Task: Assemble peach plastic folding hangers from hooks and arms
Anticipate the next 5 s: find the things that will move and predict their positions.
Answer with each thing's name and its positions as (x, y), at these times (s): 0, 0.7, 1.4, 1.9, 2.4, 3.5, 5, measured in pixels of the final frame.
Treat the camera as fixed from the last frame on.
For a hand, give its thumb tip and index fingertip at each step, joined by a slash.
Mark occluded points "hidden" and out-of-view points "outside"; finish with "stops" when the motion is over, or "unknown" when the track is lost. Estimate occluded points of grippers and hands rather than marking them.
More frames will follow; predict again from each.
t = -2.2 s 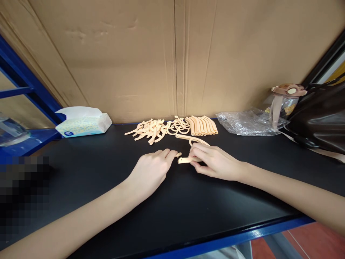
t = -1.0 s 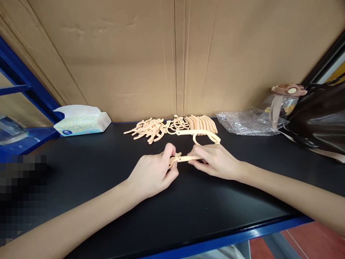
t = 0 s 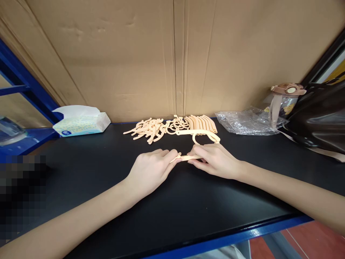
peach folding hanger body with hook: (202, 145) (201, 145) (201, 146) (201, 146) (201, 146) (197, 152) (196, 156)
left hand: (178, 158)/(172, 162) (179, 167)/(171, 167) (179, 169)/(173, 167) (179, 169)/(171, 168) (179, 166)/(169, 166) (178, 167)/(170, 165) (180, 172)/(168, 171)
right hand: (191, 161)/(192, 159) (191, 164)/(192, 162) (192, 166)/(193, 164) (192, 165)/(193, 164) (191, 166)/(192, 164) (191, 166)/(193, 168) (190, 170)/(192, 171)

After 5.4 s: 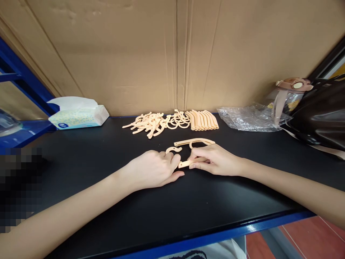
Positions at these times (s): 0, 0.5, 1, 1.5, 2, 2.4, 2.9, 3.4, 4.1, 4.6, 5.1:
peach folding hanger body with hook: (197, 150) (196, 152) (199, 162) (202, 162) (201, 160) (201, 160) (201, 158) (198, 156) (200, 158) (182, 172) (183, 174)
small peach hanger arm extension: hidden hidden hidden hidden (194, 188) (196, 169) (195, 168) (192, 163) (188, 156) (182, 159) (182, 158)
small peach hanger arm extension: (168, 152) (168, 152) (168, 152) (168, 152) (168, 152) (168, 152) (168, 152) (168, 152) (174, 146) (179, 142) (180, 140)
left hand: (182, 172)/(169, 167) (185, 176)/(172, 175) (188, 187)/(175, 183) (191, 206)/(177, 192) (187, 191)/(191, 190) (182, 183)/(191, 188) (196, 197)/(192, 174) (181, 179)/(194, 176) (183, 163)/(187, 160) (175, 150)/(180, 147) (183, 157)/(184, 148)
right hand: (192, 166)/(195, 167) (191, 175)/(195, 170) (191, 160)/(197, 162) (193, 144)/(193, 151) (193, 144)/(189, 148) (194, 143)/(188, 145) (194, 142)/(189, 144) (194, 143)/(191, 146) (193, 144)/(199, 151) (195, 157)/(190, 160) (193, 150)/(187, 149)

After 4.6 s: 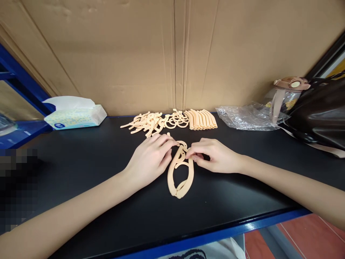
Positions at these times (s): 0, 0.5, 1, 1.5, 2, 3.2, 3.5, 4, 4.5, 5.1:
peach folding hanger body with hook: (181, 173) (181, 174) (172, 170) (172, 169) (173, 167) (161, 163) stops
small peach hanger arm extension: (180, 159) (181, 158) (179, 156) (179, 156) (180, 155) (166, 146) (167, 146) (170, 146) stops
small peach hanger arm extension: (177, 142) (178, 140) (181, 144) (182, 145) (185, 146) (188, 151) stops
left hand: (173, 151)/(178, 147) (181, 157)/(182, 148) (175, 157)/(185, 151) (171, 162)/(183, 152) (161, 160)/(178, 152) (145, 152)/(158, 149) (148, 151)/(161, 148) (150, 152)/(167, 143) (150, 152)/(168, 143) (155, 149)/(167, 144)
right hand: (193, 157)/(188, 160) (191, 150)/(185, 149) (195, 148)/(187, 151) (198, 148)/(190, 157) (197, 150)/(193, 159) (196, 156)/(188, 163) (195, 155)/(192, 163) (195, 155)/(190, 158) (192, 157)/(189, 158) (191, 150)/(191, 153)

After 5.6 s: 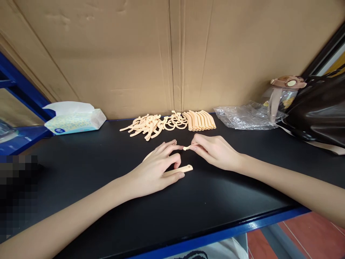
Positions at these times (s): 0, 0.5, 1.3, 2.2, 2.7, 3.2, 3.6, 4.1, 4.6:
peach folding hanger body with hook: (167, 162) (168, 153) (166, 154) (166, 154) (167, 155) stops
small peach hanger arm extension: (190, 147) (191, 150) (191, 153) (193, 154) (194, 156) stops
left hand: (183, 175)/(175, 173) (180, 161)/(171, 167) (180, 163)/(182, 163) (181, 164)/(187, 159) (182, 165)/(187, 161) (181, 165)/(187, 158) (182, 164)/(187, 158) (181, 163)/(187, 157) (176, 156)/(176, 155)
right hand: (192, 147)/(194, 150) (191, 150)/(191, 156) (188, 157)/(191, 163) (186, 159)/(198, 161) (188, 160)/(195, 159) (187, 160)/(195, 157) (187, 160)/(194, 158) stops

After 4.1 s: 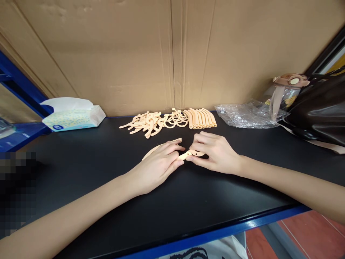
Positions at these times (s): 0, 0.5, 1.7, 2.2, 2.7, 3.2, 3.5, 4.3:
peach folding hanger body with hook: (168, 153) (169, 154) (162, 157) (164, 158) (164, 159) (164, 158) (166, 156) (169, 157)
small peach hanger arm extension: (197, 153) (198, 154) (189, 147) (184, 152) (183, 158) (180, 161) (178, 160) (175, 164)
left hand: (183, 162)/(189, 155) (178, 154)/(177, 153) (164, 141)/(168, 145) (162, 144)/(167, 144) (159, 142)/(160, 144) (157, 142)/(160, 143) (159, 142)/(162, 145) (167, 146)/(171, 147)
right hand: (189, 157)/(196, 157) (190, 159)/(196, 158) (195, 150)/(190, 156) (196, 152)/(191, 159) (189, 177)/(192, 164) (190, 173)/(189, 167) (193, 165)/(192, 167) (194, 163)/(189, 168)

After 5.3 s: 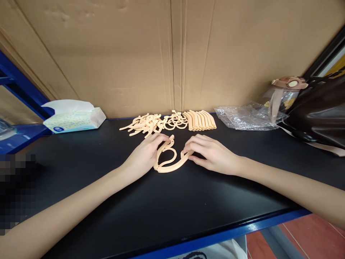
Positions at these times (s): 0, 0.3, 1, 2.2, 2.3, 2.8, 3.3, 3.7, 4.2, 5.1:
peach folding hanger body with hook: (168, 157) (172, 158) (188, 160) (185, 153) (185, 153) (185, 154) (164, 147) (141, 148) (139, 151) (138, 150)
small peach hanger arm extension: (168, 147) (172, 147) (180, 150) (172, 148) (172, 148) (172, 149) (151, 143) (129, 144) stops
small peach hanger arm extension: (181, 158) (181, 158) (176, 160) (176, 160) (176, 160) (176, 160) (154, 150) (131, 151) (130, 155) (129, 154)
left hand: (164, 146)/(171, 144) (160, 147)/(172, 144) (174, 166)/(181, 144) (177, 169)/(181, 140) (177, 168)/(181, 140) (178, 167)/(182, 141) (160, 158)/(161, 137) (138, 155)/(140, 139) (137, 155)/(139, 140) (133, 156)/(137, 141)
right hand: (191, 156)/(186, 157) (191, 153)/(186, 149) (189, 155)/(185, 150) (190, 144)/(193, 151) (191, 144)/(193, 151) (191, 144)/(192, 151) (198, 130)/(191, 143) (194, 136)/(190, 146) (191, 141)/(189, 149) (190, 145)/(189, 150)

